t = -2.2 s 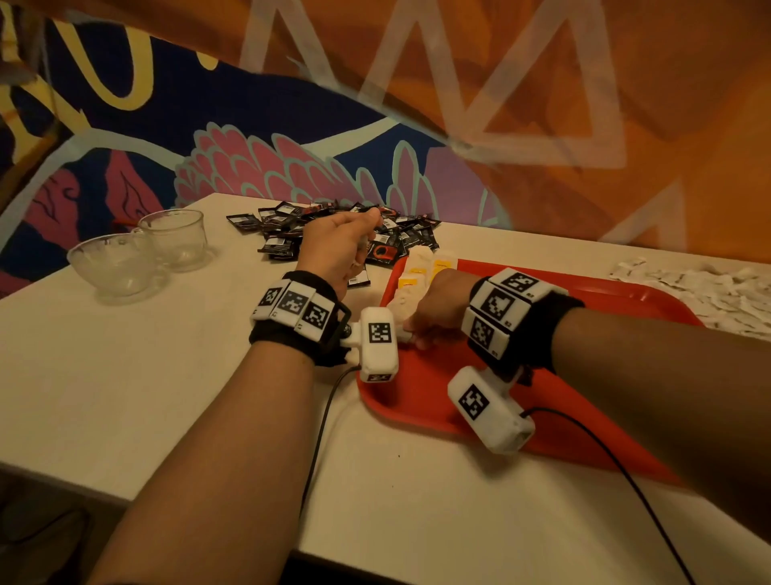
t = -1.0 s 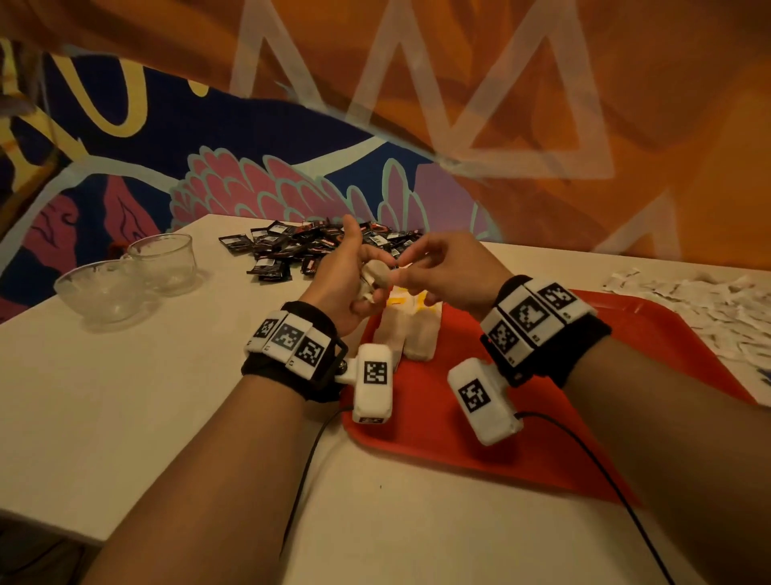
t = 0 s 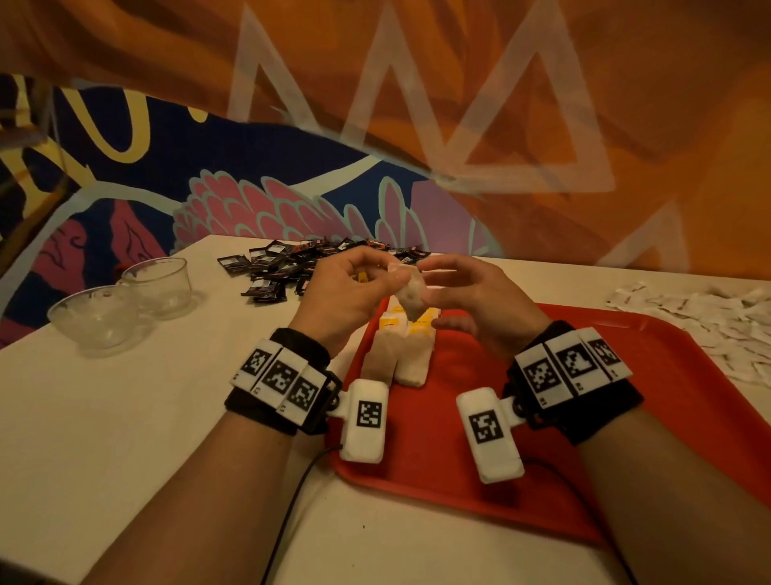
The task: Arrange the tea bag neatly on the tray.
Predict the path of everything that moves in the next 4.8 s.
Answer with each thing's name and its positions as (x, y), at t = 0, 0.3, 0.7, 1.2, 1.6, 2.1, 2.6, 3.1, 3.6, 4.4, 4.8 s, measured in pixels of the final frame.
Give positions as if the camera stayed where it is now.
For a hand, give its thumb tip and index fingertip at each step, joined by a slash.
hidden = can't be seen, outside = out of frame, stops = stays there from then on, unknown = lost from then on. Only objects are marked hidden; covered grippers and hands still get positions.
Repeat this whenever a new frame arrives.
white tea bag: (411, 293) (414, 293) (411, 300) (412, 296) (410, 296) (410, 298) (417, 292) (406, 294) (407, 381) (406, 387) (406, 387)
left hand: (400, 270)/(400, 266) (393, 261)/(398, 261) (397, 267)/(404, 270) (411, 270)/(407, 252) (405, 270)/(411, 271) (409, 272)/(405, 266) (416, 265)/(412, 274) (399, 270)/(408, 266) (374, 264)/(379, 271) (367, 245)/(381, 279) (350, 235)/(388, 277)
right hand: (417, 293)/(413, 272) (419, 279)/(421, 277) (419, 273)/(419, 259) (407, 275)/(421, 255) (410, 275)/(418, 245) (413, 273)/(414, 269) (412, 274)/(418, 272) (405, 295)/(403, 295) (415, 373)/(426, 372) (409, 362)/(438, 354) (367, 295)/(371, 275)

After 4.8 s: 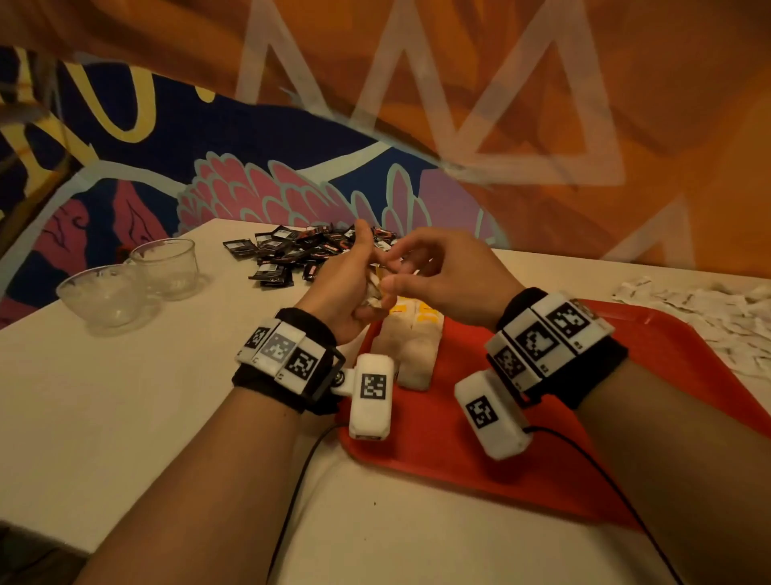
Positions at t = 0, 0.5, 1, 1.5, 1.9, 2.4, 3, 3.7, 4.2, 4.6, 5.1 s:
tea bag with yellow TEA tag: (375, 287) (391, 299) (411, 272) (422, 253) (420, 265) (422, 272) (371, 327) (382, 378) stops
white tea bag: hidden hidden hidden hidden hidden hidden hidden hidden (333, 320) (364, 304) (391, 290)
left hand: (364, 219)/(400, 263) (381, 225)/(425, 278) (396, 229)/(422, 273) (403, 241)/(408, 242) (405, 246)/(414, 244) (416, 258)/(423, 248) (377, 303)/(377, 301) (387, 366)/(384, 357) (338, 210)/(385, 272) (347, 192)/(411, 251) (387, 231)/(396, 255)
right hand: (381, 279)/(385, 260) (390, 305)/(378, 277) (420, 259)/(420, 251) (431, 270)/(440, 240) (411, 277)/(421, 279) (407, 287)/(414, 280) (386, 319)/(393, 314) (396, 315)/(404, 311) (396, 306)/(399, 296) (373, 322)/(378, 293) (397, 267)/(405, 266)

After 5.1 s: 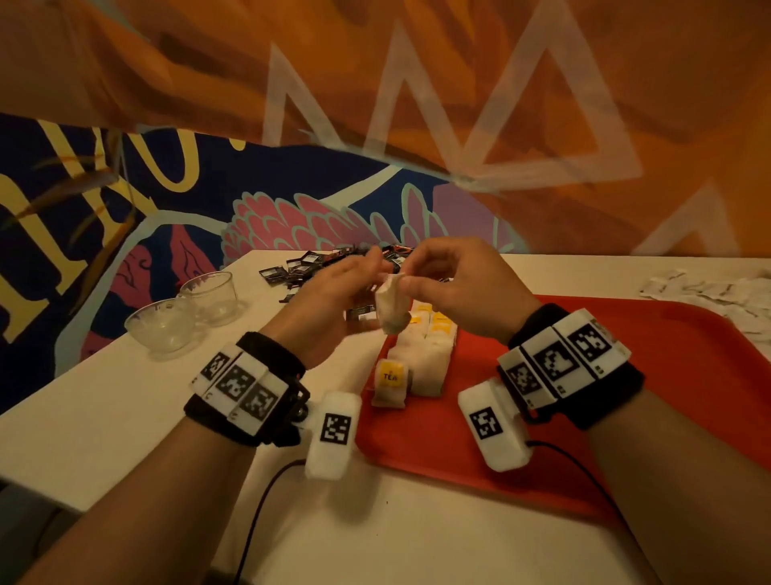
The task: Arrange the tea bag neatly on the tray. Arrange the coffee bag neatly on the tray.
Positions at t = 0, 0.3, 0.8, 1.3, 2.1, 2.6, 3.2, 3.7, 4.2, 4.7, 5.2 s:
white tea bag: (392, 304) (391, 281) (385, 326) (422, 397) (416, 398) (421, 404) stops
bunch of black coffee sachets: hidden hidden hidden hidden hidden hidden hidden (381, 282) (379, 296) (352, 319) (319, 341)
left hand: (382, 251)/(398, 271) (385, 269)/(394, 265) (386, 307)/(389, 303) (426, 389)/(426, 381) (386, 394)/(397, 386) (389, 401)/(397, 390) (393, 371)/(390, 355) (394, 292)/(378, 282) (378, 313)/(382, 287) (358, 331)/(367, 301) (281, 391)/(304, 320)
right hand: (395, 282)/(399, 281) (389, 283)/(396, 267) (405, 332)/(407, 328) (420, 322)/(420, 314) (415, 380)/(410, 377) (417, 389)/(416, 380) (430, 366)/(438, 352) (480, 395)/(482, 361) (484, 394)/(482, 361) (441, 344)/(448, 325) (340, 322)/(361, 301)

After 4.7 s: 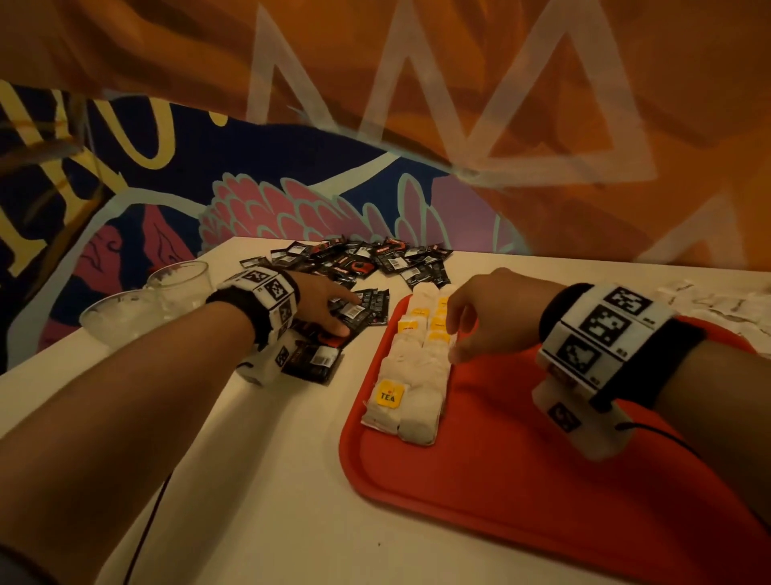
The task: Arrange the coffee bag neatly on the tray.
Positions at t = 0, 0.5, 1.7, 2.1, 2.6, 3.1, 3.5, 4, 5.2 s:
bunch of black coffee sachets: (341, 320) (305, 346) (305, 370) (302, 363) (297, 345) (306, 318) (318, 311) (330, 309) (447, 261)
left hand: (348, 334)/(358, 300) (259, 402)/(288, 321) (292, 383)/(298, 329) (294, 377)/(295, 357) (284, 361)/(299, 329) (284, 329)/(268, 290) (270, 322)/(263, 299) (276, 406)/(263, 382) (468, 279)/(470, 247)
right hand: (443, 358)/(449, 334) (329, 327)/(353, 302) (309, 381)/(309, 337) (306, 378)/(297, 328) (296, 355)/(304, 322) (323, 308)/(338, 297) (328, 311)/(343, 291) (336, 301)/(360, 276) (434, 261)/(432, 249)

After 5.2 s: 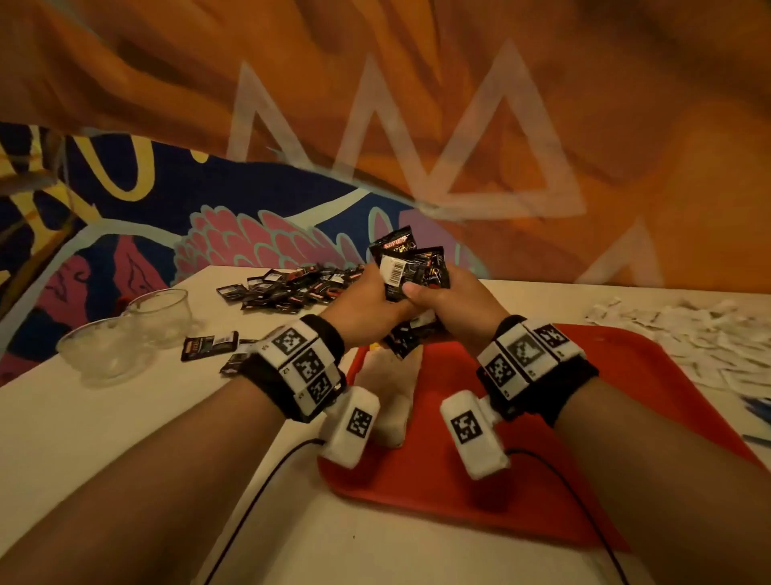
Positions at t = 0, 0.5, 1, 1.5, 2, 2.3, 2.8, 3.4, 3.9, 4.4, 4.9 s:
bunch of black coffee sachets: (410, 283) (428, 283) (424, 285) (421, 309) (435, 341) (430, 337) (430, 335) (437, 333) (439, 305) (454, 304) (456, 309)
left hand: (427, 298)/(428, 271) (447, 264)/(479, 266) (439, 271)/(467, 273) (439, 296)/(455, 281) (460, 339)/(473, 323) (454, 327)/(472, 308) (448, 311)/(470, 303) (445, 309)/(468, 296) (424, 269)/(463, 270) (449, 276)/(473, 276) (460, 276)/(473, 280)
right hand: (398, 284)/(397, 273) (438, 272)/(433, 256) (438, 282)/(461, 225) (411, 351)/(430, 294) (424, 400)/(426, 304) (420, 390)/(406, 276) (419, 389)/(411, 277) (423, 376)/(406, 289) (430, 353)/(424, 267) (428, 354)/(425, 270) (427, 359)/(420, 288)

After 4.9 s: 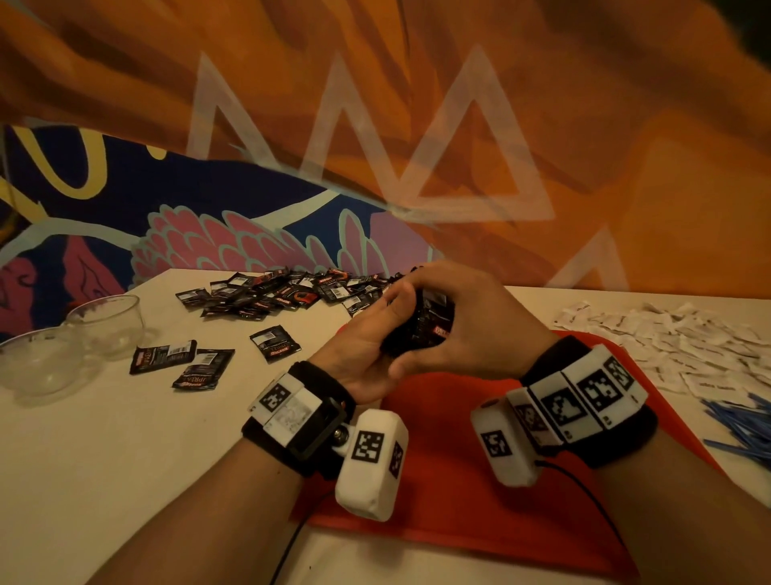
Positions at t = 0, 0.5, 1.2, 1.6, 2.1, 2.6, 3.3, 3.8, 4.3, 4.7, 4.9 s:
bunch of black coffee sachets: (420, 318) (414, 308) (411, 298) (419, 317) (406, 328) (396, 310) (360, 290) (363, 296) (364, 299) (335, 303) (335, 307)
black coffee sachet with red cup: hidden hidden hidden hidden hidden hidden (404, 300) (411, 314) (401, 315) (434, 293) (429, 325)
left hand: (422, 285)/(440, 287) (420, 280)/(445, 291) (413, 276)/(436, 277) (425, 284)/(450, 290) (423, 329)/(439, 319) (414, 314)/(424, 287) (395, 292)/(393, 275) (392, 287)/(399, 281) (397, 281)/(400, 281) (345, 283)/(353, 280) (335, 287)/(348, 282)
right hand: (389, 373)/(384, 296) (389, 370)/(390, 252) (386, 365)/(412, 255) (390, 370)/(384, 286) (394, 387)/(384, 252) (416, 310)/(421, 288) (411, 301)/(417, 283) (418, 316)/(412, 309) (414, 319)/(416, 314) (445, 297)/(448, 294) (433, 323)/(444, 328)

